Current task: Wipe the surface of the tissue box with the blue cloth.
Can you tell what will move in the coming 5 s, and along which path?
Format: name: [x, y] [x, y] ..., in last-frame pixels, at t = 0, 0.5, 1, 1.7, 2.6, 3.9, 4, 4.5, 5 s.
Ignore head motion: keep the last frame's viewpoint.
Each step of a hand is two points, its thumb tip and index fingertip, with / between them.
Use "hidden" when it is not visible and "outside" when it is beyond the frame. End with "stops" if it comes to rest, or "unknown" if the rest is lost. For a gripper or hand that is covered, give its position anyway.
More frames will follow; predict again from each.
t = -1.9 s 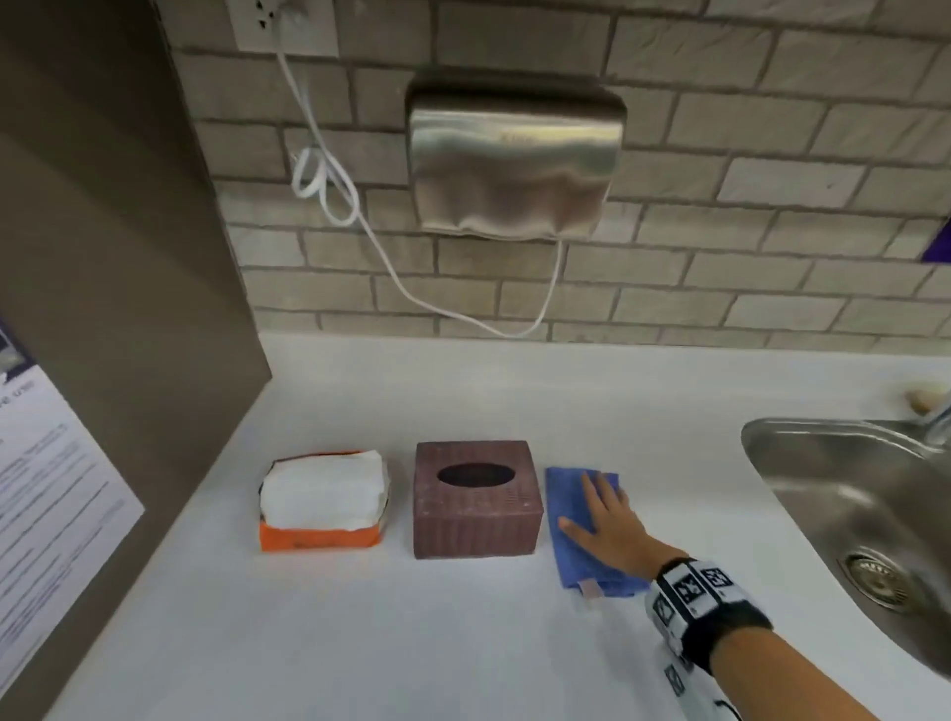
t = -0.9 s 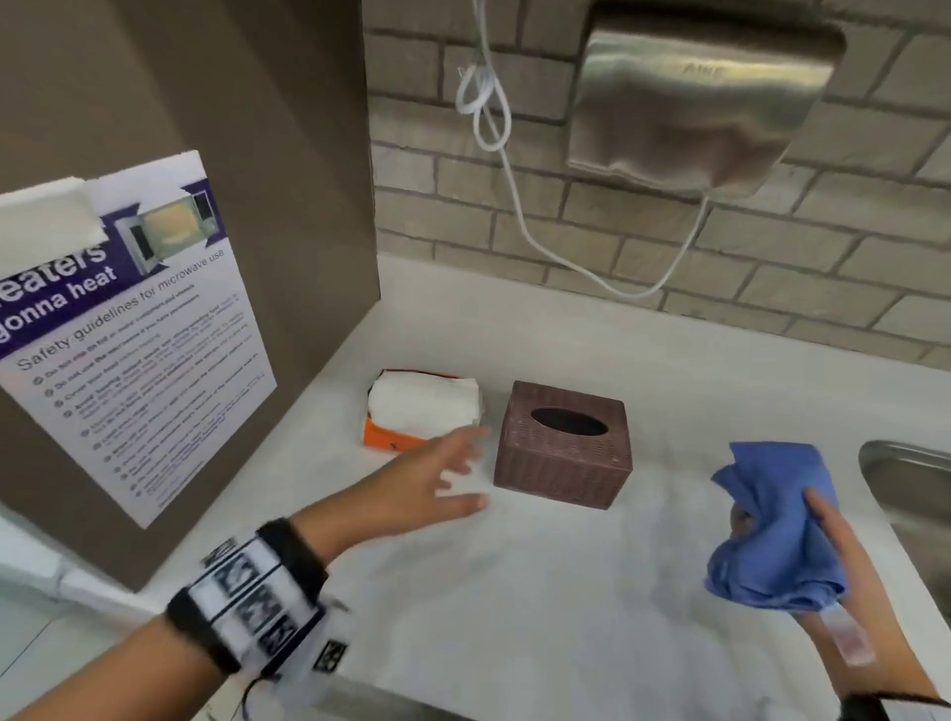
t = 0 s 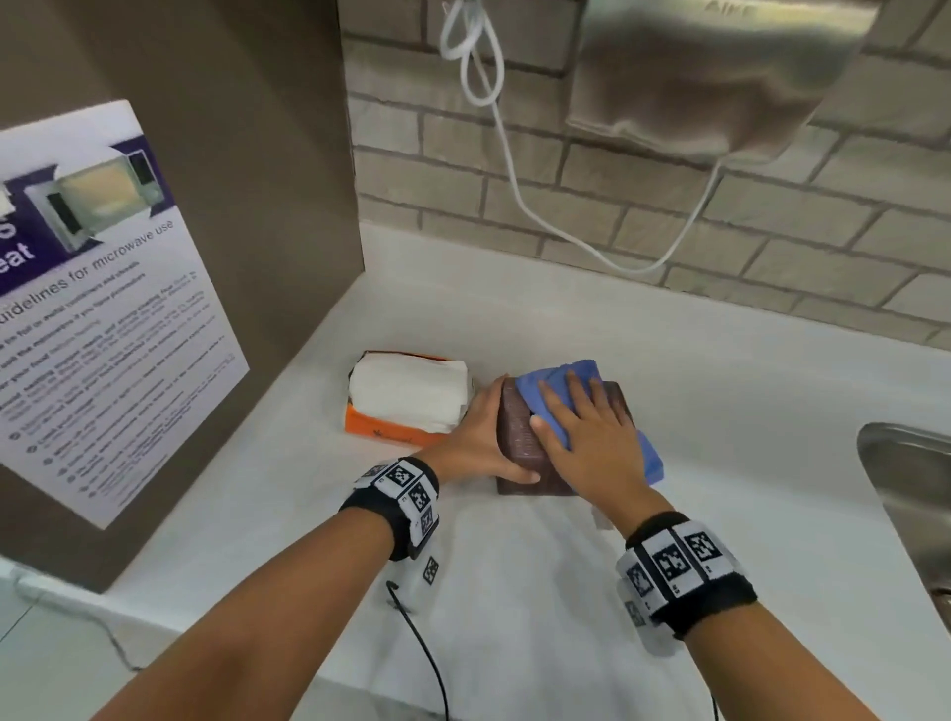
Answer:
blue cloth: [580, 409] [544, 405] [546, 407] [531, 442] [583, 409] [622, 420] [609, 424] [582, 438] [662, 458]
brown woven tissue box: [553, 436] [561, 434] [562, 435] [571, 428] [553, 435] [556, 431] [557, 433] [564, 431] [567, 431]
right hand: [540, 419]/[542, 383] [528, 410]/[512, 388] [528, 412]/[516, 389] [524, 462]/[501, 443] [584, 417]/[574, 388] [617, 425]/[617, 392] [593, 438]/[593, 402] [571, 471]/[553, 429] [678, 415]/[652, 397]

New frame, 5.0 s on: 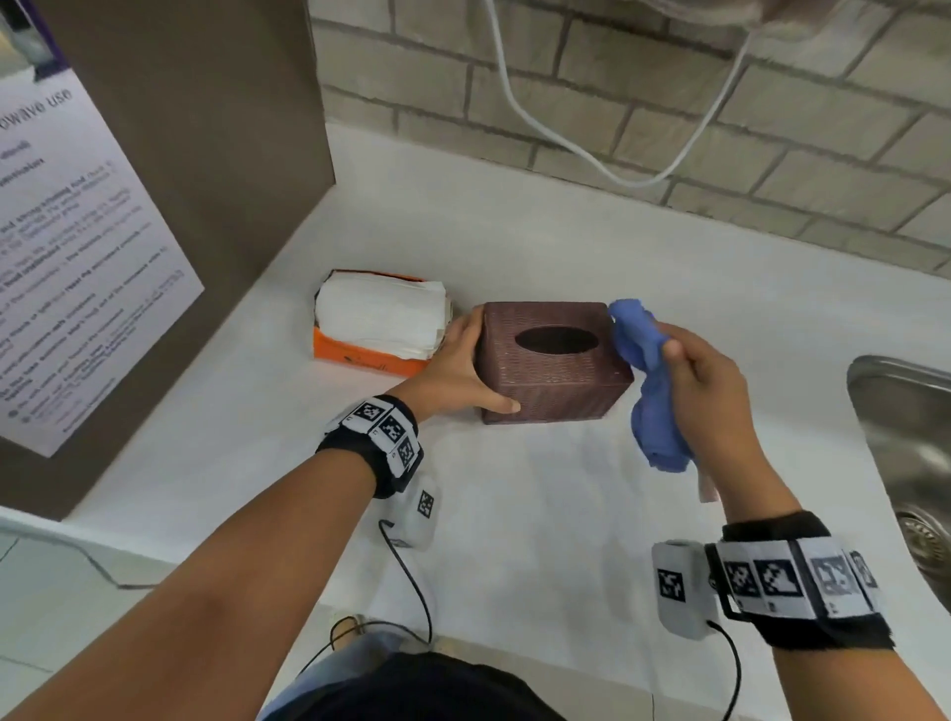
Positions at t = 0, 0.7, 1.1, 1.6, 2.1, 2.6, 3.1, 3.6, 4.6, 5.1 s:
blue cloth: [651, 387] [524, 370] [559, 352] [704, 336] [724, 382] [596, 362] [509, 347] [534, 344] [550, 319] [596, 326]
brown woven tissue box: [553, 360] [546, 356] [546, 355] [552, 352] [553, 370] [542, 352] [564, 350] [559, 342] [554, 341] [542, 342]
left hand: [514, 407]/[488, 310] [513, 406]/[482, 308] [521, 405]/[483, 308] [531, 380]/[499, 303] [509, 350]/[512, 337] [513, 407]/[497, 294] [511, 390]/[502, 314] [511, 391]/[495, 300] [513, 387]/[504, 313] [510, 393]/[496, 298]
right hand: [672, 340]/[645, 321] [509, 397]/[506, 357] [539, 356]/[536, 329] [775, 304]/[725, 281] [745, 324]/[699, 315] [586, 341]/[582, 302] [497, 373]/[491, 324] [529, 365]/[529, 319] [526, 337]/[523, 297] [578, 328]/[584, 291]

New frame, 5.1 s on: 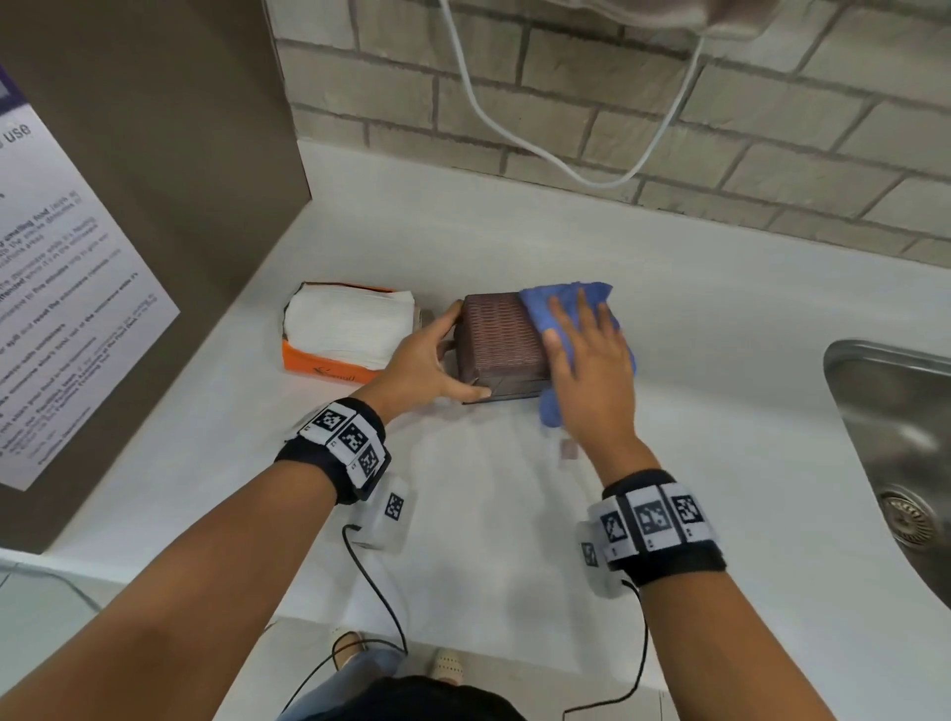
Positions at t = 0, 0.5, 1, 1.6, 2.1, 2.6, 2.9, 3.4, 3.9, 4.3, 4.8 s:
blue cloth: [571, 327] [593, 353] [506, 328] [505, 326] [571, 330] [616, 353] [631, 347] [583, 346] [567, 335] [550, 303] [505, 310]
left hand: [490, 397]/[473, 304] [487, 401]/[468, 304] [487, 400]/[474, 325] [481, 403]/[466, 325] [482, 413]/[456, 318] [466, 422]/[458, 330] [449, 439]/[458, 348] [529, 400]/[513, 275] [512, 394]/[494, 307] [509, 380]/[493, 305] [513, 373]/[491, 316]
right hand: [552, 330]/[557, 293] [601, 323]/[587, 322] [497, 340]/[503, 302] [504, 341]/[503, 304] [570, 324]/[572, 297] [649, 287]/[588, 292] [584, 404]/[605, 240] [548, 403]/[558, 256] [561, 299]/[559, 273] [529, 308]/[535, 275] [484, 328]/[488, 285]

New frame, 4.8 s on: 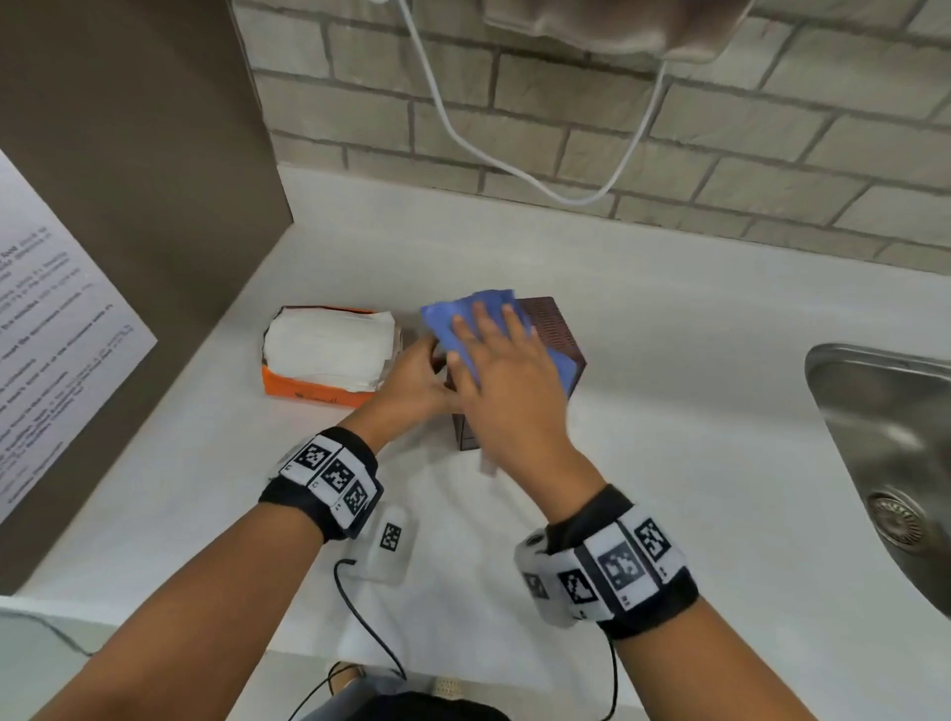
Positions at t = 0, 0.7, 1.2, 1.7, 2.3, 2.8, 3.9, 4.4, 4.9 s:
blue cloth: [481, 330] [527, 318] [636, 348] [573, 367] [569, 335] [506, 347] [505, 320] [497, 320] [452, 329]
brown woven tissue box: [513, 369] [494, 376] [488, 362] [473, 361] [494, 369] [477, 354] [473, 352] [490, 343] [512, 339]
left hand: [493, 392]/[470, 335] [495, 398]/[473, 330] [467, 392]/[445, 326] [441, 408]/[443, 327] [478, 409]/[461, 289] [481, 401]/[437, 299] [483, 396]/[436, 300] [486, 398]/[442, 293] [483, 389]/[443, 308]
right hand: [461, 348]/[464, 305] [504, 337]/[514, 299] [700, 305]/[624, 302] [521, 415]/[557, 267] [557, 346]/[535, 309] [504, 337]/[504, 291] [496, 326]/[500, 292] [482, 335]/[491, 289] [445, 361]/[448, 302]

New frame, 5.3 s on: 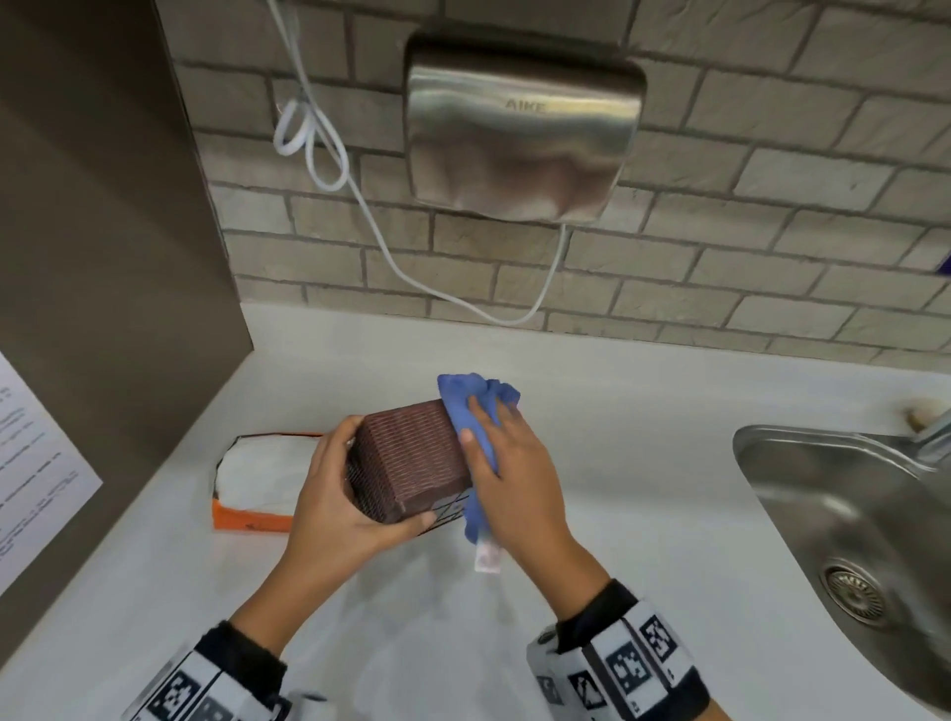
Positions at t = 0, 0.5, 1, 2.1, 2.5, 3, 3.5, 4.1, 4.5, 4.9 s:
blue cloth: [474, 424] [517, 457] [530, 446] [475, 418] [461, 419] [411, 418] [482, 416] [501, 441] [472, 430] [413, 419]
brown woven tissue box: [422, 462] [430, 472] [414, 466] [432, 472] [428, 464] [466, 433] [425, 459] [414, 462] [413, 470] [440, 438]
left hand: [437, 521]/[381, 419] [412, 542]/[367, 426] [362, 526]/[367, 441] [460, 498]/[422, 405] [467, 501]/[421, 410] [453, 470]/[420, 402] [453, 500]/[402, 401] [390, 520]/[376, 405] [417, 508]/[400, 371] [420, 493]/[390, 383]
right hand: [467, 429]/[463, 397] [514, 417]/[498, 415] [482, 453]/[474, 383] [462, 413]/[454, 380] [449, 425]/[445, 387] [412, 447]/[399, 407] [481, 424]/[469, 400] [446, 493]/[465, 362] [445, 487]/[428, 384] [397, 458]/[394, 397]

